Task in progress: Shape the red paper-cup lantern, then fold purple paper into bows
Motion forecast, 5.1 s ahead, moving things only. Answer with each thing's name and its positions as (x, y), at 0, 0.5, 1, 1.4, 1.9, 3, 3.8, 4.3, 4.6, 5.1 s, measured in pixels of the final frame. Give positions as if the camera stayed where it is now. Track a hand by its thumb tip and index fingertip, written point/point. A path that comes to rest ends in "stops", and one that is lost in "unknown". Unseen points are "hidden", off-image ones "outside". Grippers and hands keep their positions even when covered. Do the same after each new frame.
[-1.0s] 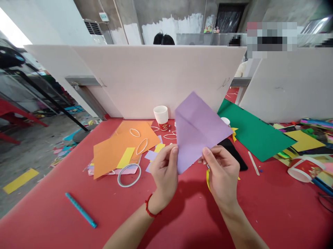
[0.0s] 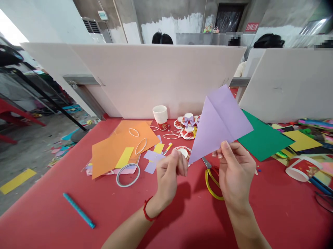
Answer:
purple paper sheet: (220, 124) (221, 124) (180, 140) (175, 145) (196, 130) (183, 178) (196, 152) (191, 165) (197, 140) (196, 138)
left hand: (181, 147)/(183, 177) (195, 156)/(185, 172) (166, 139)/(169, 154) (158, 138)/(162, 146) (144, 140)/(149, 133) (185, 152)/(188, 159) (170, 159)/(176, 137) (180, 171)/(186, 158) (181, 155)/(183, 166) (181, 153)/(168, 156)
right hand: (220, 140)/(220, 151) (222, 138)/(222, 149) (190, 153)/(195, 163) (183, 159)/(185, 163) (198, 150)/(194, 153) (184, 181)/(178, 183) (200, 154)/(192, 149) (196, 170)/(188, 162) (201, 151)/(205, 153) (201, 145)/(212, 143)

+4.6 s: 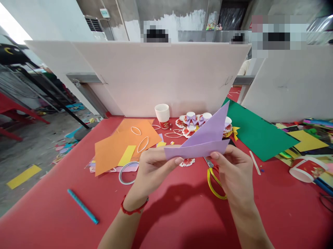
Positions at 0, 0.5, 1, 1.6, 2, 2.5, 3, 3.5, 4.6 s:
purple paper sheet: (203, 138) (201, 137) (189, 160) (177, 153) (175, 156) (176, 157) (194, 164) (191, 156) (197, 165)
left hand: (187, 154)/(188, 165) (185, 152)/(172, 155) (177, 139)/(176, 138) (189, 150)/(181, 150) (190, 158)/(180, 151) (189, 155)/(178, 146) (188, 165)/(198, 161) (182, 150)/(183, 157) (184, 159)/(195, 165)
right hand: (206, 150)/(210, 152) (206, 144)/(217, 142) (213, 162)/(203, 169) (202, 157)/(204, 144) (193, 160)/(197, 157) (201, 156)/(205, 160) (202, 160)/(200, 168) (210, 152)/(208, 154) (210, 158)/(207, 161)

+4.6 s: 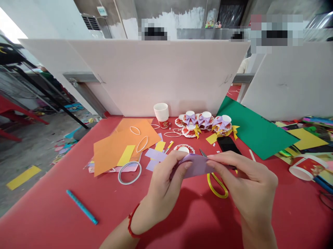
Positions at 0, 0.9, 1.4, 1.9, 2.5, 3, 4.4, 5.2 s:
purple paper sheet: (195, 165) (195, 169) (189, 177) (192, 173) (191, 172) (199, 161) (208, 151) (188, 150)
left hand: (182, 160)/(193, 165) (181, 161)/(193, 167) (177, 158)/(189, 166) (182, 157)/(187, 160) (182, 156)/(187, 150) (183, 157)/(184, 162) (174, 156)/(178, 172) (183, 152)/(182, 151)
right hand: (209, 158)/(205, 161) (206, 159)/(205, 162) (202, 164)/(200, 172) (204, 162)/(203, 172) (205, 162)/(202, 171) (212, 150)/(213, 154) (224, 141)/(230, 141) (208, 146)/(209, 148)

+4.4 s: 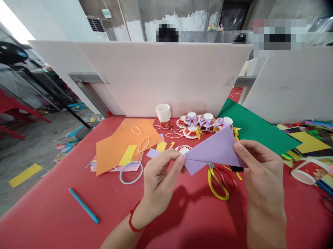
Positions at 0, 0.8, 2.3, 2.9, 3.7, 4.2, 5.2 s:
purple paper sheet: (214, 151) (195, 150) (197, 150) (197, 149) (200, 145) (202, 172) (187, 166)
left hand: (181, 155)/(186, 171) (190, 151)/(189, 151) (174, 143)/(175, 155) (167, 147)/(173, 139) (175, 140)/(170, 137) (193, 151)/(191, 154) (183, 150)/(188, 157)
right hand: (230, 142)/(235, 142) (215, 147)/(215, 148) (215, 145)/(214, 146) (216, 143)/(216, 143) (217, 144)/(214, 146) (201, 157)/(199, 155) (194, 151)/(185, 153)

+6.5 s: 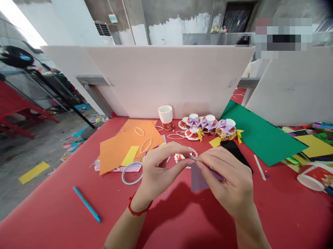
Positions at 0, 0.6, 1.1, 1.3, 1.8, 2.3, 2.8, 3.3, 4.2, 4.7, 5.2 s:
purple paper sheet: (200, 176) (201, 179) (194, 182) (195, 180) (193, 175) (190, 181) (185, 173) (186, 173) (179, 159) (178, 159) (182, 159)
left hand: (197, 158)/(196, 158) (192, 155)/(194, 166) (191, 156)/(192, 168) (185, 150)/(186, 160) (187, 155)/(189, 158) (179, 147)/(176, 164) (181, 147)/(173, 162) (183, 153)/(179, 158) (173, 145)/(171, 152) (172, 145)/(169, 153) (174, 145)/(173, 150)
right hand: (200, 159)/(194, 168) (200, 162)/(194, 170) (195, 162)/(191, 169) (195, 160)/(191, 165) (193, 157)/(188, 160) (188, 156)/(185, 164) (187, 156)/(184, 161) (188, 154)/(185, 161) (228, 152)/(245, 145) (228, 152)/(245, 145) (224, 154)/(235, 149)

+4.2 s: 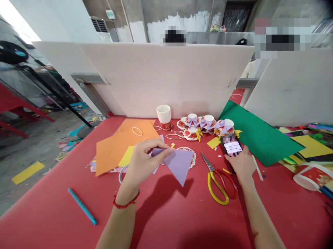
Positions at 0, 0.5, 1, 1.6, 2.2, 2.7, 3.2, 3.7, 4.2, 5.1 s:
purple paper sheet: (177, 163) (175, 162) (180, 163) (185, 169) (192, 173) (195, 171) (196, 173) (199, 172) (201, 178) (203, 148)
left hand: (171, 148)/(168, 156) (170, 148)/(166, 156) (172, 148)/(171, 153) (169, 145)/(167, 165) (183, 157)/(180, 164) (172, 141)/(165, 169) (172, 147)/(163, 164) (184, 158)/(182, 161) (188, 172)/(183, 181) (187, 159)/(187, 169)
right hand: (227, 154)/(244, 146) (227, 154)/(244, 146) (222, 155)/(234, 151) (192, 156)/(189, 160) (197, 156)/(194, 164) (201, 155)/(198, 161) (202, 155)/(200, 162) (203, 155)/(201, 162) (198, 157)/(197, 165) (203, 153)/(208, 147)

